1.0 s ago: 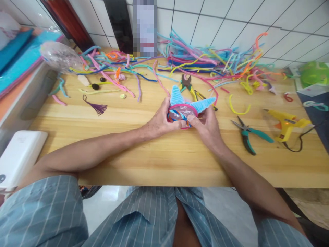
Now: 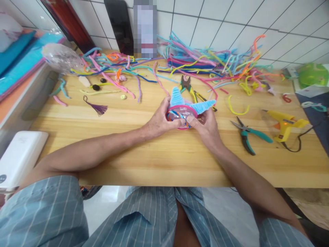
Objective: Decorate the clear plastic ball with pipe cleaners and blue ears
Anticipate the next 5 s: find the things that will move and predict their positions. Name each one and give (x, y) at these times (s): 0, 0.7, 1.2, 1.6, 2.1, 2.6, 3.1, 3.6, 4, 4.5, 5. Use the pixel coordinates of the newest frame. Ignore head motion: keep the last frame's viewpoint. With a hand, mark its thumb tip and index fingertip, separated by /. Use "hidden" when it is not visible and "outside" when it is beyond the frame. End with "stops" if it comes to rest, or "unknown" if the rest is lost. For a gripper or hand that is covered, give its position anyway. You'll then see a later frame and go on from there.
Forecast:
clear plastic ball with pipe cleaners and blue ears: (182, 116) (182, 117) (181, 117) (180, 110) (179, 108) (178, 107) (182, 112) (183, 113) (182, 116) stops
yellow hot glue gun: (284, 121) (284, 121) (285, 121) (285, 119) (301, 109) (258, 109) (267, 104) (256, 121) (253, 122) stops
left hand: (190, 124)/(180, 102) (188, 125)/(180, 103) (190, 127)/(181, 103) (182, 109)/(177, 99) (180, 103)/(180, 100) (179, 100)/(177, 97) (182, 104)/(186, 104) (181, 103)/(187, 106) (184, 107)/(189, 109) (185, 108)/(188, 109) (186, 109)/(185, 108)
right hand: (186, 116)/(193, 109) (189, 117)/(195, 113) (277, 126)/(297, 136) (271, 118)/(282, 128) (273, 118)/(273, 111) (239, 118)/(241, 114) (254, 116)/(259, 112) (261, 125)/(269, 117) (205, 124)/(201, 121) (196, 120)/(194, 117) (197, 123)/(194, 120)

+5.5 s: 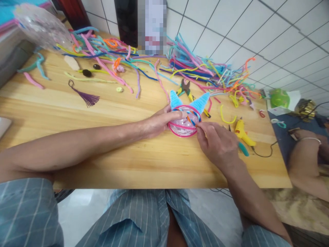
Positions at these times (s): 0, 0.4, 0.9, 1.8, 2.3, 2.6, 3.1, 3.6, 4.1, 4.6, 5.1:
left hand: (191, 114)/(186, 111) (192, 114)/(185, 111) (192, 118)/(185, 111) (190, 118)/(183, 112) (191, 130)/(183, 112) (192, 133)/(183, 113) (193, 135)/(184, 113) (190, 126)/(181, 108) (192, 131)/(182, 110) stops
right hand: (197, 127)/(194, 125) (196, 127)/(194, 125) (197, 128)/(195, 126) (199, 129)/(197, 123) (201, 128)/(198, 127) (201, 129)/(197, 127) (200, 130)/(197, 129) (187, 134)/(194, 118) (184, 132)/(193, 119) (184, 131)/(193, 118) (188, 132)/(204, 120)

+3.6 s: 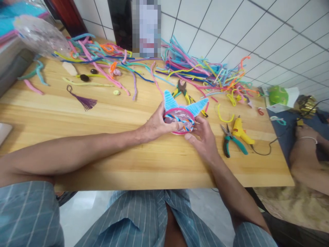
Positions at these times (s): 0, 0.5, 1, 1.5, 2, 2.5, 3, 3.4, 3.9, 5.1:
yellow hot glue gun: (240, 130) (240, 130) (240, 130) (240, 130) (240, 130) (240, 130) (240, 130) (240, 130) (240, 130) (274, 129)
right hand: (183, 134)/(191, 118) (180, 132)/(189, 119) (181, 131)/(189, 118) (185, 131)/(199, 120) (186, 130)/(186, 126) (185, 130)/(185, 127) (186, 130)/(186, 127) (186, 130)/(186, 126) (186, 131)/(185, 125) (256, 134)/(261, 136)

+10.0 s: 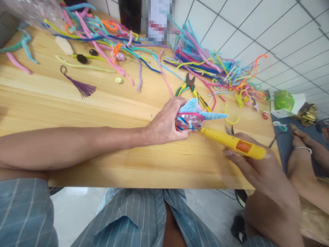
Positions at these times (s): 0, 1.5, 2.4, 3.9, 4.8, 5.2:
clear plastic ball with pipe cleaners and blue ears: (189, 121) (188, 119) (187, 118) (184, 111) (183, 114) (184, 115)
yellow hot glue gun: (233, 143) (265, 149) (266, 133) (269, 130) stops
left hand: (185, 129)/(191, 105) (185, 129)/(189, 104) (187, 127)/(186, 101) (193, 119)/(180, 99) (190, 121)/(179, 104) (191, 121)/(180, 102)
right hand: (225, 149)/(228, 152) (240, 149)/(241, 149) (267, 133)/(275, 141) (186, 132)/(196, 113) (185, 132)/(193, 115) (184, 133)/(194, 116)

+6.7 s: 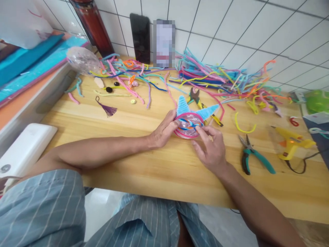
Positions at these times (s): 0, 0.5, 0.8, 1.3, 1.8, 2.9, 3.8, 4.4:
left hand: (181, 120)/(186, 116) (180, 118)/(187, 115) (180, 117)/(187, 115) (192, 130)/(187, 115) (193, 132)/(185, 115) (191, 128)/(185, 113) (194, 133)/(185, 115) (194, 136)/(184, 116)
right hand: (192, 140)/(196, 126) (193, 139)/(200, 124) (193, 140)/(199, 124) (192, 141)/(199, 124) (192, 141)/(199, 124) (194, 141)/(200, 126) (198, 135)/(203, 122) (199, 135)/(205, 127)

